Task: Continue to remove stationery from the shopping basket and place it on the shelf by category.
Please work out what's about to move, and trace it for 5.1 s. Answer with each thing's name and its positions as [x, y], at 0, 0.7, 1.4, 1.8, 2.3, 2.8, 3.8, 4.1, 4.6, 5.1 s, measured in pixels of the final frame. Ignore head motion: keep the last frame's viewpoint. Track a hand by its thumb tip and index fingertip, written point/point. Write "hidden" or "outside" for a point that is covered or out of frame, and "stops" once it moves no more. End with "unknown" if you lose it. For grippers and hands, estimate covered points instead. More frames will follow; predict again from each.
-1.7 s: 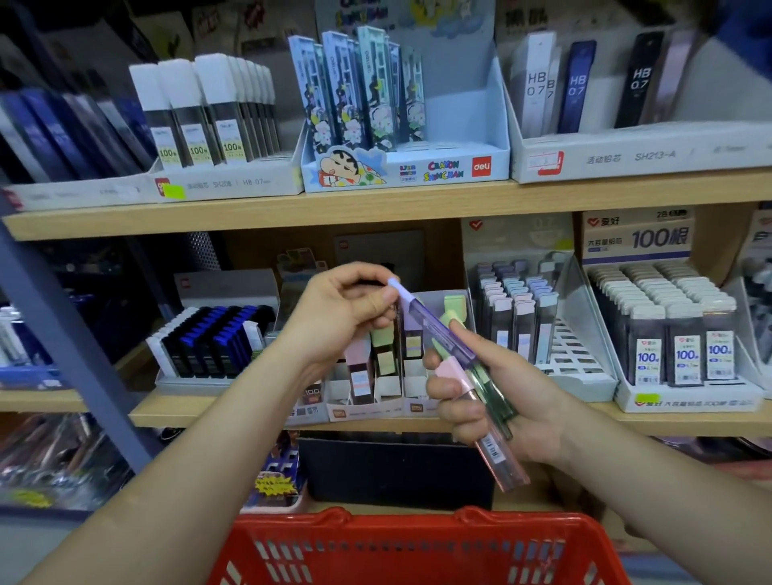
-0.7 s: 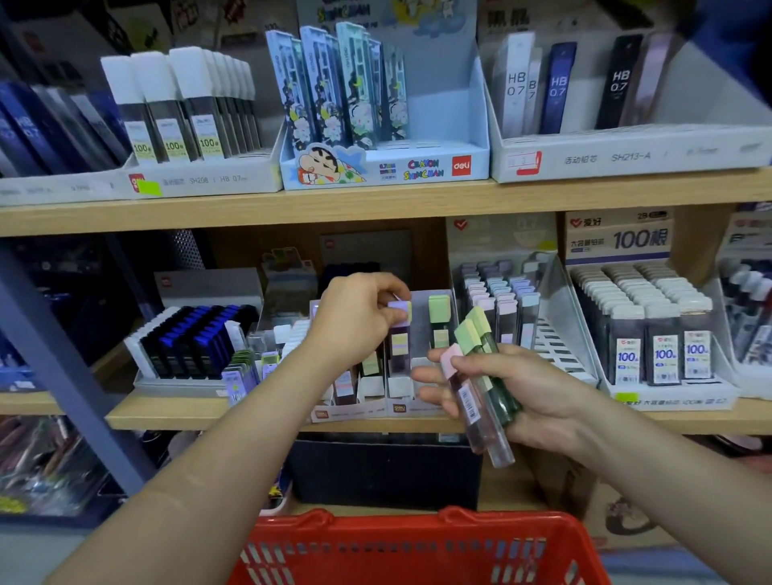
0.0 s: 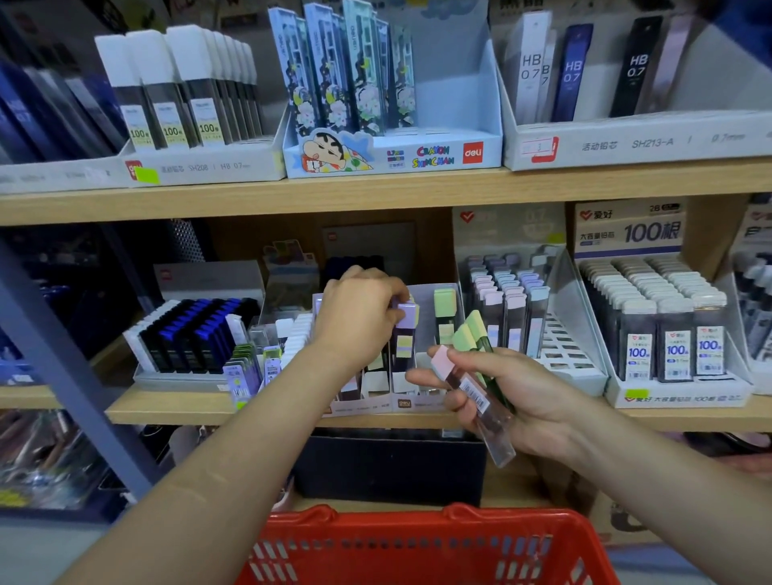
pink-capped lead refill case: [468, 388] [410, 338] [396, 280] [425, 307] [428, 320] [424, 326] stops
green-capped lead refill case: [476, 362] [448, 351] [490, 354] [495, 364] [484, 368] [487, 360] [498, 354] [480, 340] [455, 313] [435, 292]
green-capped lead refill case: [489, 352] [458, 338] [500, 346] [509, 354] [502, 355] [501, 350] [512, 370] [501, 368] [529, 355] [563, 362]
small clear lead refill case: [495, 437] [487, 439] [491, 413] [484, 409] [480, 410] [488, 410] [499, 413] [490, 412] [561, 435] [542, 403]
left hand: [398, 301]/[404, 289] [377, 318]/[376, 296] [381, 260]/[391, 240] [421, 276]/[435, 264] [429, 285]/[435, 279] [399, 313]/[416, 277] [487, 309]/[482, 316] [467, 304]/[451, 294] [429, 281]/[437, 264] [429, 263]/[437, 248]
right hand: [439, 355]/[424, 358] [420, 339]/[409, 359] [466, 370]/[440, 343] [463, 386]/[440, 348] [451, 382]/[432, 349] [464, 350]/[424, 335] [475, 347]/[454, 339] [456, 337]/[420, 336] [483, 346]/[479, 363] [549, 404]/[513, 361]

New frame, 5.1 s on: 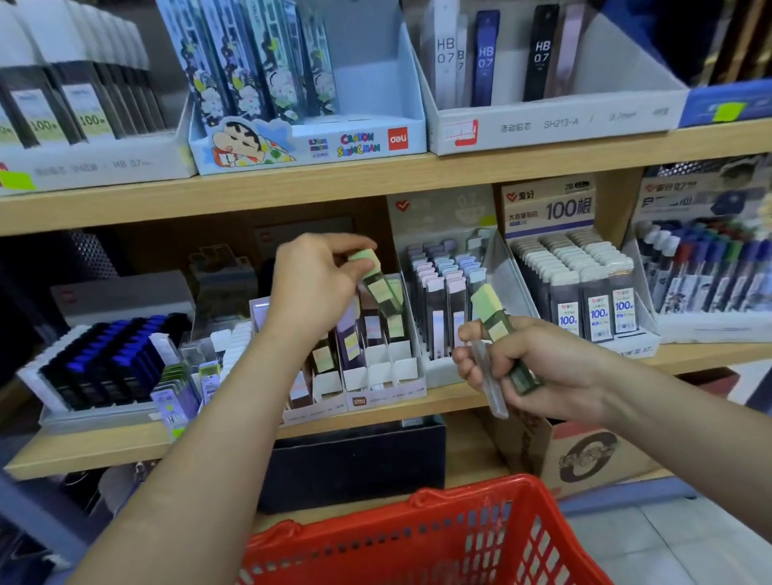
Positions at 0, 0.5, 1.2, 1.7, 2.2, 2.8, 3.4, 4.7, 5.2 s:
green-capped lead refill case: [378, 285] [394, 317] [394, 316] [399, 322] hidden hidden hidden hidden hidden
green-capped lead refill case: [504, 338] [503, 336] [483, 344] [420, 291] [392, 306] [397, 314] [393, 317] [391, 325] [391, 325]
small clear lead refill case: [490, 380] [482, 381] [498, 405] [472, 388] [458, 393] [445, 390] [444, 391] [405, 361] [356, 329]
left hand: [369, 255]/[375, 239] [396, 296]/[396, 278] [401, 267]/[395, 264] [389, 261]/[394, 253] [392, 277]/[396, 268] [399, 289]/[396, 274] [413, 306]/[392, 275] [348, 303]/[352, 296] [343, 308]/[351, 293]
right hand: [496, 380]/[459, 343] [473, 362]/[434, 335] [455, 330]/[443, 353] [453, 344]/[433, 338] [448, 387]/[409, 353] [427, 374]/[407, 367] [423, 375]/[403, 358] [404, 367]/[401, 342] [354, 325]/[349, 323]

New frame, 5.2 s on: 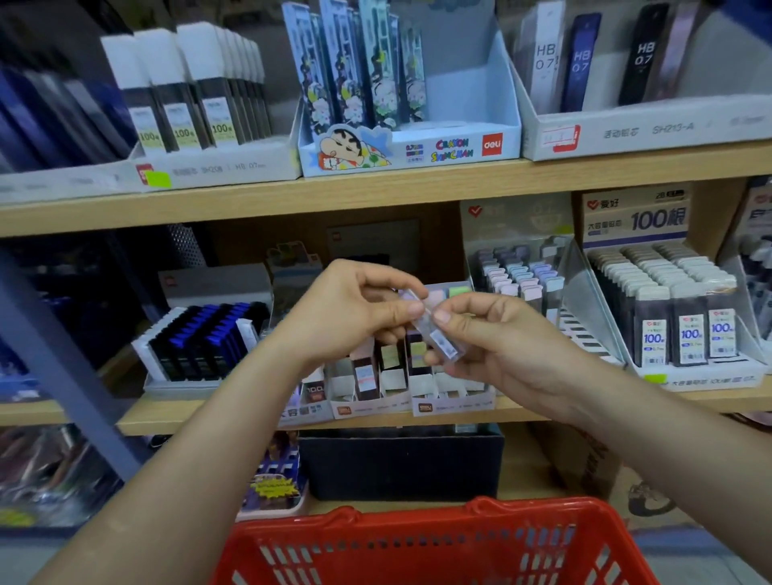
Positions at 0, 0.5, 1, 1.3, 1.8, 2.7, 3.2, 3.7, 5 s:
small clear lead refill case: [432, 328] [289, 303] [264, 318] [260, 336] hidden hidden hidden hidden hidden
left hand: [421, 307]/[428, 293] [279, 280]/[283, 264] [256, 291]/[258, 279] [263, 314]/[267, 305] [265, 325]/[273, 320] outside outside outside outside
right hand: [432, 324]/[426, 322] [376, 330]/[353, 307] [372, 366]/[349, 345] [333, 343]/[307, 330] [301, 342]/[285, 333] outside outside outside outside

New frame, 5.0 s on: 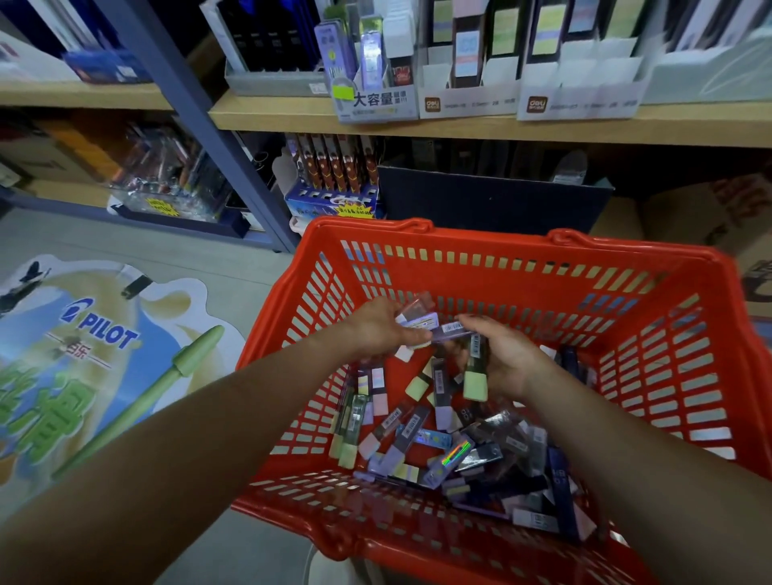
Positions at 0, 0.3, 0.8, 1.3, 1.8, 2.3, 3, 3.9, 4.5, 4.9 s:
slim lavender lead refill case: [419, 323] [402, 298] [394, 168] [467, 58] [438, 36] [426, 108] outside [355, 27] outside outside
pink-capped lead refill case: hidden hidden hidden hidden [497, 120] [477, 96] [449, 52] [462, 99] [445, 10] outside
pink-capped lead refill case: hidden hidden hidden hidden [523, 76] [503, 28] outside [489, 9] outside outside
purple-capped lead refill case: [444, 332] [419, 336] [476, 208] [471, 141] [546, 54] [524, 14] outside outside outside outside
green-capped lead refill case: [476, 364] [481, 361] [461, 274] [445, 231] [502, 188] [495, 157] [482, 91] [513, 122] [587, 52] [582, 107]
left hand: [431, 332]/[414, 336] [411, 318]/[406, 299] [411, 151]/[416, 185] [470, 61]/[478, 87] [442, 46]/[435, 18] [441, 142]/[457, 67] outside [376, 7]/outside outside outside
right hand: [453, 323]/[452, 324] [439, 345]/[440, 330] [450, 176]/[438, 198] [476, 77]/[428, 90] [455, 89]/[447, 82] [424, 64]/[446, 57] outside [435, 19]/[439, 38] outside [483, 26]/[502, 19]

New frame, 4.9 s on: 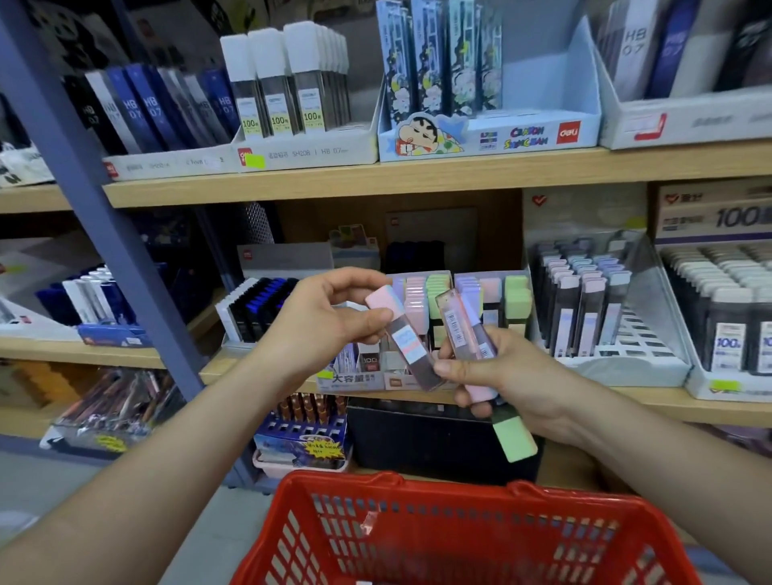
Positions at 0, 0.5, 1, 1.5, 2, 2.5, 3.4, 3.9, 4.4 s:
pink-capped lead refill case: [403, 334] [406, 335] [416, 340] [418, 341] [417, 335] [418, 340] [420, 349] [420, 349] hidden
pink-capped lead refill case: [464, 345] [485, 332] [475, 339] [473, 336] [472, 312] [456, 292] [422, 325] [410, 321] [419, 339]
purple-capped lead refill case: [479, 332] [508, 337] [507, 337] [516, 331] [535, 312] [501, 308] [481, 319] [494, 331] [481, 343]
green-capped lead refill case: [507, 422] [531, 401] [531, 399] [540, 396] [547, 383] [515, 391] [510, 395] [521, 396] [523, 408]
left hand: [387, 315]/[392, 288] [402, 313]/[409, 290] [413, 329]/[422, 304] [419, 325]/[425, 305] [414, 326]/[418, 299] [480, 339]/[477, 315] [393, 306]/[403, 299] [397, 287]/[400, 293] [422, 321]/[424, 301]
right hand: [430, 366]/[441, 358] [476, 320]/[465, 331] [469, 345]/[465, 334] [483, 351]/[475, 332] [486, 324]/[493, 314] [453, 319]/[467, 313] [444, 349]/[449, 323] [476, 318]/[456, 330] [464, 327]/[451, 328]

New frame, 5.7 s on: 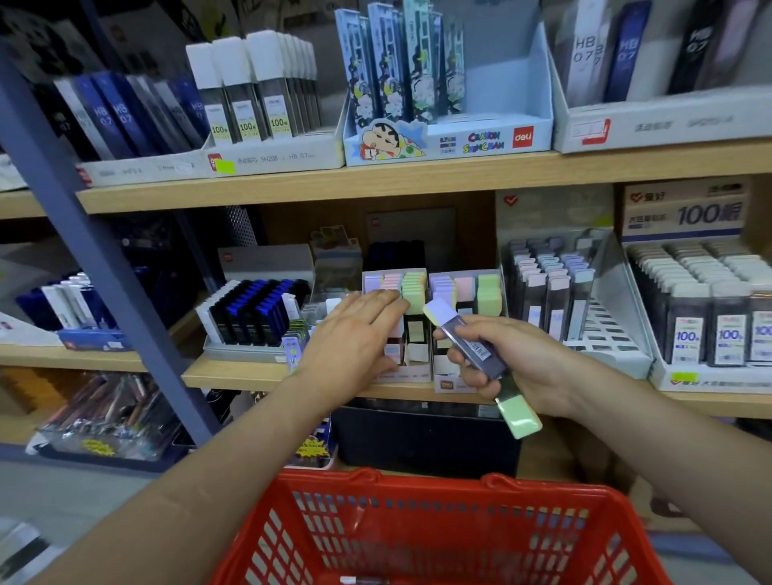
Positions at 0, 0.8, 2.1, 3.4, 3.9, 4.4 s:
purple-capped lead refill case: [464, 339] [451, 325] [447, 321] [455, 329] stops
green-capped lead refill case: [509, 400] [537, 395] [564, 346] [506, 307] [487, 294] [497, 303]
left hand: [391, 375]/[399, 306] [425, 287]/[428, 277] [447, 300]/[464, 281] [516, 281]/[498, 268] [485, 271]/[480, 261] [498, 279]/[495, 268]
right hand: [449, 329]/[430, 340] [459, 318]/[440, 349] [547, 358]/[508, 337] [499, 315]/[487, 299] [507, 342]/[491, 339] [492, 387]/[471, 380]

